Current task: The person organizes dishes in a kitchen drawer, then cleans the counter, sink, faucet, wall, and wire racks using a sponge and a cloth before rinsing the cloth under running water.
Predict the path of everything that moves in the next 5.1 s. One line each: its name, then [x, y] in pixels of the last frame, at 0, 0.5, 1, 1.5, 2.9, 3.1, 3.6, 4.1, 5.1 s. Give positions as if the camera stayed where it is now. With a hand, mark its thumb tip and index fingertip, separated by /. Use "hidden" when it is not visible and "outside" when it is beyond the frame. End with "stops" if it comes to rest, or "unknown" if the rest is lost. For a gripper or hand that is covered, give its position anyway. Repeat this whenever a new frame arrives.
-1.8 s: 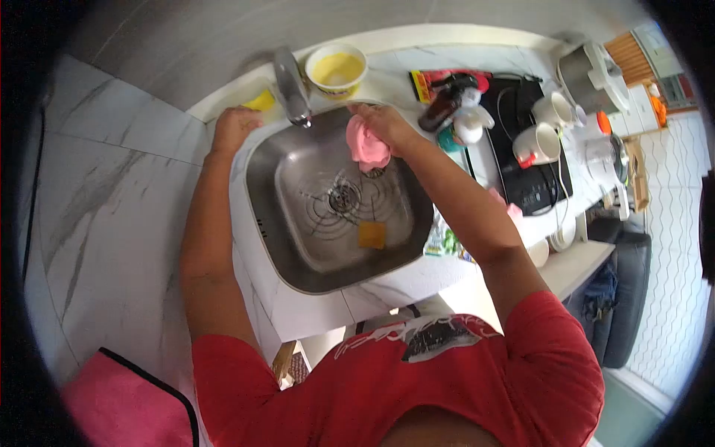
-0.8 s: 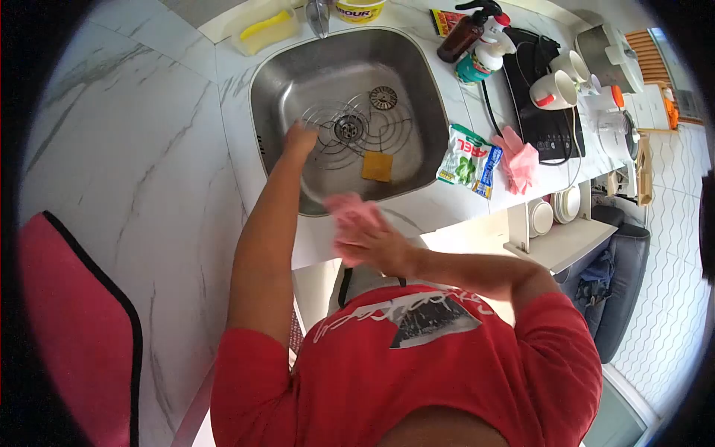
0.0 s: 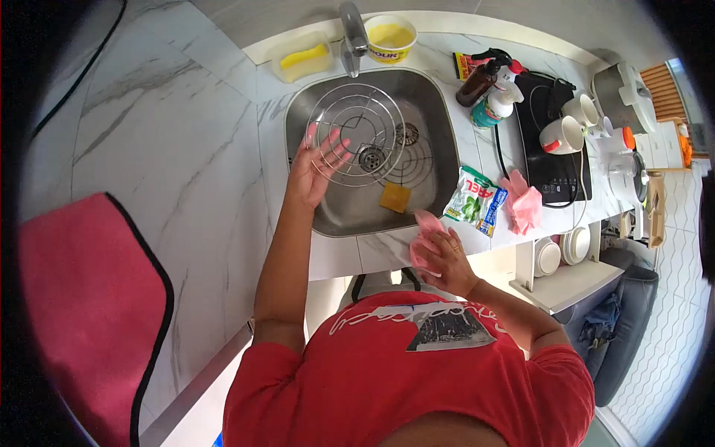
pink cleaning cloth: [428, 241] [431, 256] [418, 219] [377, 120] [415, 183] [408, 192] [410, 184] [411, 183] [404, 153]
round wire rack: [357, 134] [366, 138] [373, 146] [368, 150] outside outside outside outside hidden
left hand: [319, 147]/[317, 125] [317, 155]/[317, 129] [341, 149]/[344, 129] [343, 159]/[338, 132] outside outside outside outside outside
right hand: [429, 265]/[420, 246] [402, 184]/[402, 158] [414, 231]/[409, 204] [372, 146]/[368, 117] [422, 166]/[410, 169] [410, 176]/[402, 178] [414, 168]/[404, 171] [415, 164]/[405, 167] [405, 137]/[397, 135]

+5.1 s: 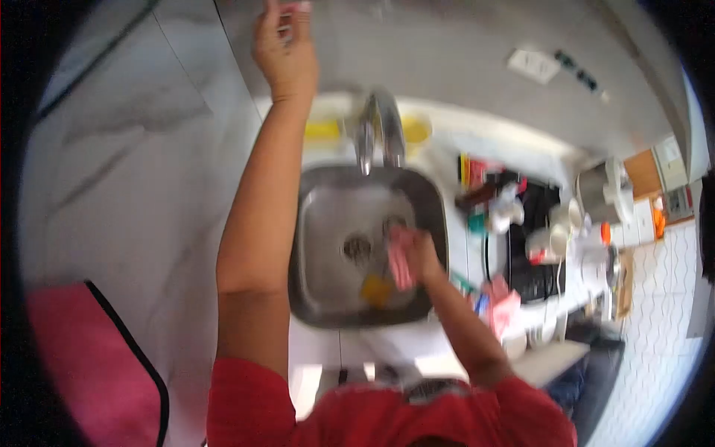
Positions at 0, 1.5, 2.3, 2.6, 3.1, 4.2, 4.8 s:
pink cleaning cloth: [400, 257] [419, 257] [539, 72] [539, 65] [579, 129] [554, 52] [579, 127]
round wire rack: hidden [373, 241] [529, 16] [525, 12] [544, 90] [526, 14] outside
left hand: [310, 12]/outside [332, 259]/[316, 239] [418, 172]/[353, 103] [393, 167]/[341, 113] [485, 54]/[461, 44] [488, 13]/outside [527, 44]/[502, 1]
right hand: [402, 239]/[394, 235] [416, 235]/[416, 234] [552, 49]/[550, 47] [550, 43]/[549, 39] [585, 119]/[590, 119] [567, 28]/[568, 32] [601, 95]/[593, 92]

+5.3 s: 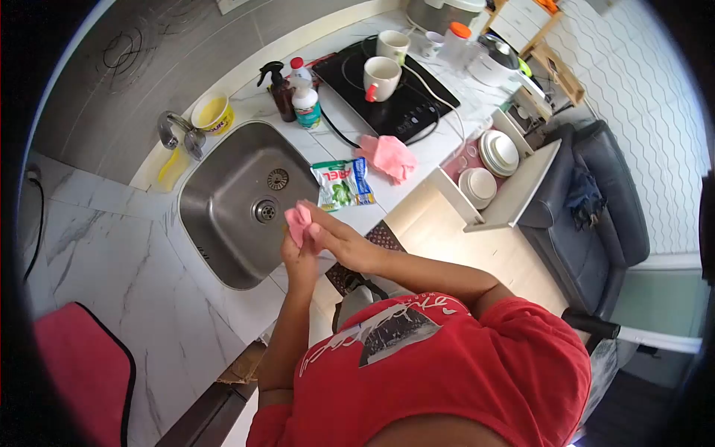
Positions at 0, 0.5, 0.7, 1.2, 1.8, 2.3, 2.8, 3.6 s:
pink cleaning cloth: [298, 223] [299, 231] [325, 185] [348, 168] stops
clear drinking glass: hidden [469, 60] [469, 60] [469, 60] [469, 60] [469, 60] [467, 56] [572, 130]
left hand: [308, 224]/[304, 209] [292, 234]/[299, 231] [345, 187]/[323, 175] [473, 175]/[462, 156] [572, 201]/[573, 188] [484, 206]/[469, 189] [401, 252]/[366, 233] [517, 182]/[504, 158]
right hand: [315, 229]/[306, 208] [430, 251]/[425, 247] [465, 238]/[460, 235] [528, 195]/[526, 195] [514, 209]/[511, 206] [503, 133]/[505, 120] [461, 51]/[464, 50] [576, 130]/[574, 125]

